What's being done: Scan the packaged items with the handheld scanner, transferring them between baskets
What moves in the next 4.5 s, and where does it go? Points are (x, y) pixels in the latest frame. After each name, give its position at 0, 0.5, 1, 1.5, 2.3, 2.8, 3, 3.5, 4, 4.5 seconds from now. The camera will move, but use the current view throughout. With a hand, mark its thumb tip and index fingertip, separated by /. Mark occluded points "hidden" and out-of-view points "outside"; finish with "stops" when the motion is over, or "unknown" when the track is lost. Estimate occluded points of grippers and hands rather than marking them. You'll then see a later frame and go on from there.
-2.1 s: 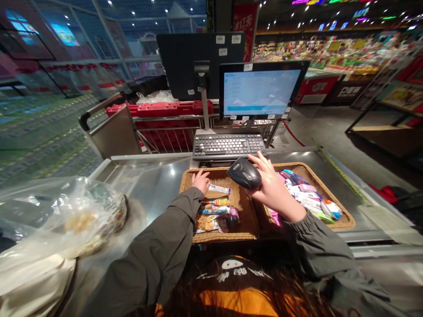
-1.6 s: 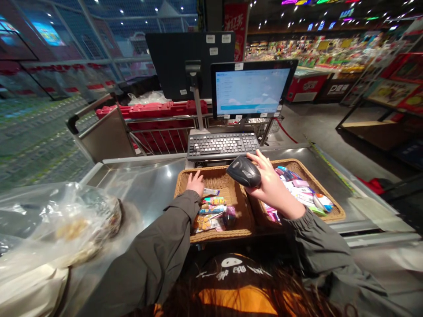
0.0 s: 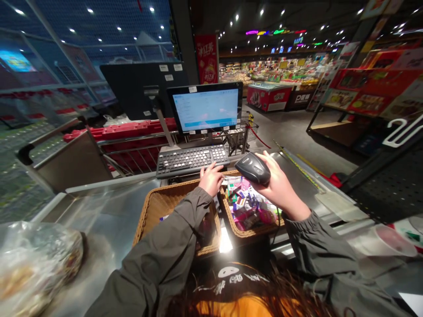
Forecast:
black handheld barcode scanner: (252, 169) (228, 180) (218, 184) (212, 184) (206, 183) (207, 182) (210, 182) (236, 173) (257, 172) (245, 176)
white and blue stick pack: (229, 173) (206, 162) (196, 168) (188, 175) (188, 198) (189, 208) (189, 209) (184, 211) (180, 214) (180, 214)
left hand: (223, 179)/(225, 183) (191, 163)/(196, 165) (181, 166)/(186, 168) (176, 173)/(180, 176) (179, 194)/(182, 196) (184, 204)/(187, 207) (183, 206)/(184, 206) (208, 205)/(209, 202) (248, 224)/(249, 213) (211, 189)/(211, 185)
right hand: (251, 182)/(251, 159) (232, 194)/(224, 177) (223, 199)/(215, 184) (217, 198)/(210, 182) (209, 197)/(205, 183) (210, 196)/(205, 183) (212, 195)/(207, 180) (235, 186)/(233, 167) (257, 186)/(256, 163) (246, 188)/(243, 168)

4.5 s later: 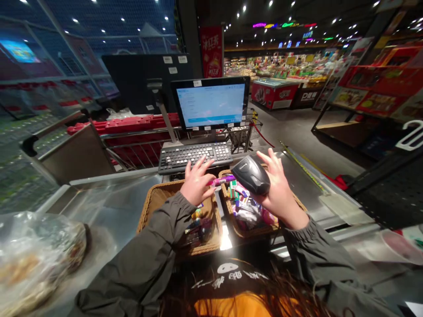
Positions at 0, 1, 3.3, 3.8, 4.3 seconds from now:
black handheld barcode scanner: (251, 175) (188, 194) (259, 184) (282, 177) (299, 178)
magenta pen: (223, 180) (176, 171) (193, 202) stops
left hand: (214, 187)/(214, 183) (163, 180)/(164, 174) unknown
right hand: (250, 188)/(248, 167) (195, 206)/(187, 188) (256, 197)/(257, 171) (276, 191)/(285, 163) (291, 192)/(303, 163)

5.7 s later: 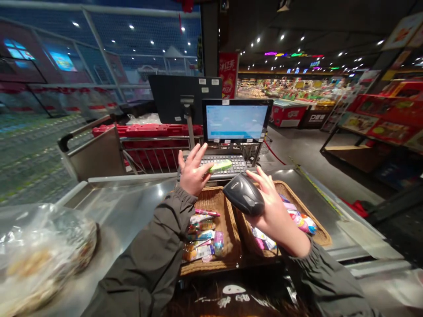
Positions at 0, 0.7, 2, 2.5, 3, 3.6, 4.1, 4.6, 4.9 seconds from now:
black handheld barcode scanner: (243, 195) (242, 194) (245, 194) (309, 188) (360, 202) (326, 195) (281, 187) (249, 190) (248, 191)
small lime green pack: (220, 166) (214, 167) (209, 218) hidden hidden hidden (210, 216) stops
pale pink rectangular pack: hidden hidden hidden hidden (290, 204) (276, 180) (236, 168) (212, 170) (211, 169)
left hand: (210, 171)/(213, 167) (204, 171)/(207, 167) (203, 221)/(205, 218) (267, 200)/(264, 189) (286, 207)/(286, 204) (268, 183)/(267, 180) (228, 175)/(226, 168) (204, 178)/(203, 172) (204, 176)/(203, 171)
right hand: (247, 209)/(240, 189) (247, 210)/(239, 191) (250, 209)/(244, 191) (309, 203)/(309, 178) (353, 216)/(364, 188) (325, 210)/(328, 184) (281, 201)/(279, 177) (253, 205)/(247, 186) (251, 206)/(246, 187)

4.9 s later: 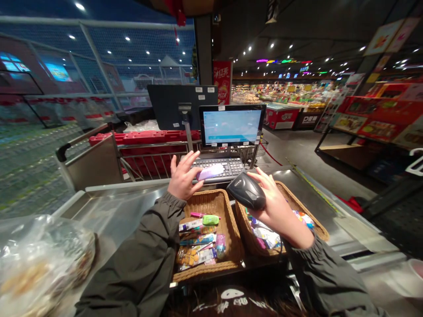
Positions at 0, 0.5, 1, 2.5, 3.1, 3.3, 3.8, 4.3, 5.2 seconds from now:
black handheld barcode scanner: (246, 191) (247, 191) (239, 192) (283, 183) (310, 185) (311, 185) (297, 180) (251, 194) (225, 213)
pale pink rectangular pack: (210, 172) (213, 175) (210, 196) hidden hidden hidden hidden (207, 237) (207, 237)
blue and red tube: hidden hidden hidden hidden (288, 193) (288, 192) (270, 172) (228, 175) (203, 197)
left hand: (204, 178)/(203, 173) (206, 181)/(206, 176) (203, 202)/(204, 196) (259, 203)/(259, 190) (281, 197)/(284, 194) (282, 195)/(284, 193) (253, 176)/(257, 173) (216, 178)/(219, 174) (191, 199)/(196, 195)
right hand: (250, 205)/(244, 187) (251, 206)/(246, 189) (245, 206)/(238, 191) (282, 196)/(284, 175) (307, 195)/(311, 178) (308, 195)/(313, 178) (294, 192)/(297, 170) (256, 209)/(247, 189) (232, 227)/(223, 211)

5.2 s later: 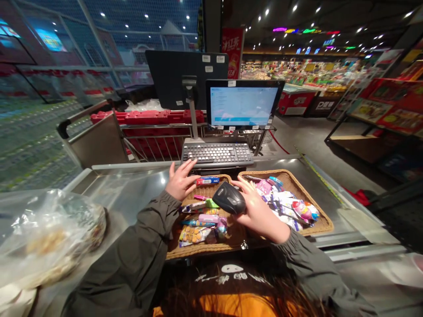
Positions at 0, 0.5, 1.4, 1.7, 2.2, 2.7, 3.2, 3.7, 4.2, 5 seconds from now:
black handheld barcode scanner: (229, 198) (226, 207) (267, 191) (292, 183) (293, 183) (296, 184) (296, 176) (277, 175) (270, 174) (242, 187)
blue and red tube: (208, 181) (207, 199) hidden hidden hidden hidden hidden hidden hidden (199, 208)
flat pink patterned packet: (263, 188) (263, 188) (263, 188) (263, 188) (263, 183) (264, 180) (264, 158) (248, 159) (241, 157) (216, 178)
left hand: (195, 183)/(200, 178) (199, 199)/(203, 197) (246, 184)/(246, 184) (266, 187)/(263, 183) (261, 183)/(259, 186) (257, 176)/(257, 179) (253, 155)/(251, 161) (236, 155)/(236, 161) (228, 154)/(228, 160) (204, 176)/(205, 182)
right hand: (236, 213)/(228, 196) (231, 220)/(224, 205) (267, 204)/(267, 180) (290, 193)/(293, 175) (293, 193)/(293, 176) (297, 194)/(299, 177) (295, 188)/(298, 168) (278, 188)/(277, 168) (271, 188)/(269, 167) (248, 200)/(241, 183)

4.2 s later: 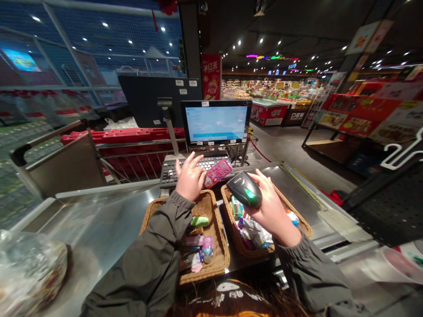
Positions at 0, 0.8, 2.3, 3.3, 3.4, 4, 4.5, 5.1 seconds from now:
black handheld barcode scanner: (244, 189) (220, 204) (243, 207) (268, 192) (270, 191) (278, 189) (276, 194) (257, 195)
flat pink patterned packet: (217, 173) (193, 198) hidden hidden hidden hidden hidden hidden
green and white flat box: (235, 203) hidden hidden (242, 197) (243, 196) (253, 164) (253, 164) (232, 171)
left hand: (204, 172)/(205, 178) (182, 197)/(183, 203) (228, 211)/(227, 206) (242, 209)/(237, 203) (241, 206)/(238, 202) (244, 178)/(243, 170) (243, 177)/(243, 170) (223, 185)/(223, 178)
right hand: (246, 203)/(242, 182) (226, 218)/(218, 200) (244, 220)/(241, 199) (268, 202)/(268, 183) (270, 202)/(271, 182) (276, 201)/(279, 178) (275, 207)/(275, 183) (258, 208)/(255, 186)

